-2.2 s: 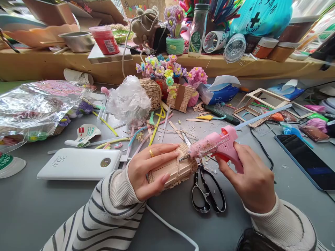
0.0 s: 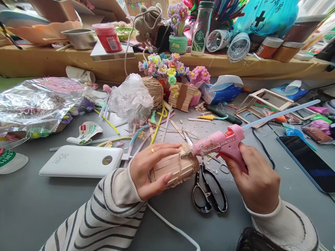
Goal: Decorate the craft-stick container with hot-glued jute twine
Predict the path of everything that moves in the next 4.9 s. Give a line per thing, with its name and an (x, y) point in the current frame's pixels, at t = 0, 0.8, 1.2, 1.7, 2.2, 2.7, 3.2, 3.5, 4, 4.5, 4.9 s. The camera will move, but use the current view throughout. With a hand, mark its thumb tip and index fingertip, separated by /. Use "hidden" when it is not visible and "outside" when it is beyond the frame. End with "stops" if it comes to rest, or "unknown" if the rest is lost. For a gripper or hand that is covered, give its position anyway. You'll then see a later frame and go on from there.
pink hot glue gun: (223, 142) (222, 140) (221, 140) (222, 140) (223, 141) (224, 140) (224, 140) (228, 141) (230, 142) (229, 134) (227, 123)
right hand: (224, 155)/(232, 144) (222, 153)/(232, 142) (218, 153)/(231, 142) (219, 153)/(231, 143) (221, 154)/(231, 143) (222, 153)/(231, 142) (223, 153)/(232, 141) (225, 153)/(236, 143) (223, 153)/(235, 147) (222, 147)/(231, 147) (223, 136)/(227, 143)

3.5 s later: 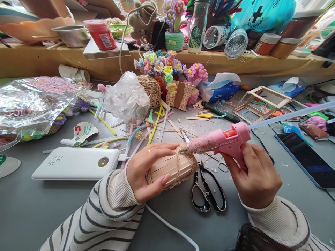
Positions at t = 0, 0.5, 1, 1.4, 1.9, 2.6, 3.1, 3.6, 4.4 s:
pink hot glue gun: (226, 139) (229, 141) (227, 133) (225, 122) (224, 121) (239, 123) (234, 127) (226, 142) (225, 144)
left hand: (169, 179)/(178, 156) (169, 179)/(178, 156) (168, 178)/(176, 152) (169, 178)/(176, 153) (186, 150)/(184, 135) (175, 120)/(172, 122) (168, 125)/(164, 127) (150, 156)/(155, 157) (169, 175)/(171, 169)
right hand: (223, 152)/(234, 142) (221, 152)/(233, 145) (220, 146)/(230, 146) (221, 135)/(225, 142) (220, 135)/(223, 142) (237, 135)/(231, 137) (230, 140)/(230, 140) (222, 155)/(231, 150) (222, 157)/(234, 147)

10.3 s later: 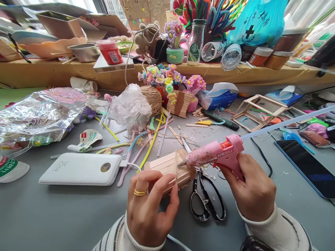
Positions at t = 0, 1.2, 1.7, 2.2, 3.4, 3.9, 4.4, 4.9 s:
right hand: (219, 162)/(228, 156) (221, 164)/(228, 158) (219, 165)/(230, 160) (217, 168)/(230, 161) (220, 166)/(227, 161) (221, 166)/(228, 162) (222, 166)/(230, 161) (219, 165)/(229, 164)

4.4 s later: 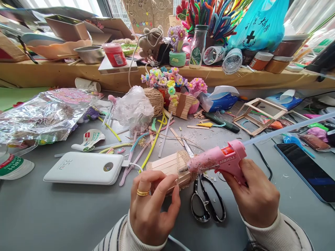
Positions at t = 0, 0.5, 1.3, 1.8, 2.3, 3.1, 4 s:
pink hot glue gun: (224, 157) (224, 156) (223, 156) (223, 156) (225, 156) (226, 152) (234, 150)
craft-stick container with twine trim: (171, 171) (171, 171) (171, 171) (171, 171) (171, 171) (171, 172) (174, 179)
left hand: (169, 183)/(175, 177) (169, 184)/(175, 177) (169, 185)/(175, 177) (169, 185)/(175, 178) (170, 185)/(176, 178) (171, 186)/(174, 176) (192, 171)/(193, 167)
right hand: (223, 167)/(231, 162) (219, 166)/(229, 165) (220, 168)/(229, 164) (221, 167)/(228, 164) (222, 167)/(230, 164) (219, 163)/(233, 164) (226, 163)/(234, 169)

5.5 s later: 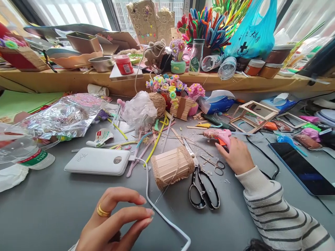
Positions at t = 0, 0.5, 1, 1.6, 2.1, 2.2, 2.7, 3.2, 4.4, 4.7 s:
craft-stick container with twine trim: (172, 167) (171, 163) stops
left hand: (143, 214)/(147, 216) (163, 215)/(161, 200) (176, 193)/(167, 199) (175, 190)/(170, 193) (173, 190)/(169, 195) (175, 190)/(169, 197) (178, 191)/(171, 198) (176, 191)/(171, 195) (175, 187)/(175, 186) (172, 186)/(174, 186)
right hand: (217, 143)/(224, 142) (198, 169)/(182, 154) (193, 178)/(182, 158) (191, 179)/(182, 158) (191, 180)/(182, 158) (191, 180)/(182, 158) (191, 180)/(182, 158) (191, 180)/(183, 156) (187, 181)/(180, 158) (188, 181)/(182, 157)

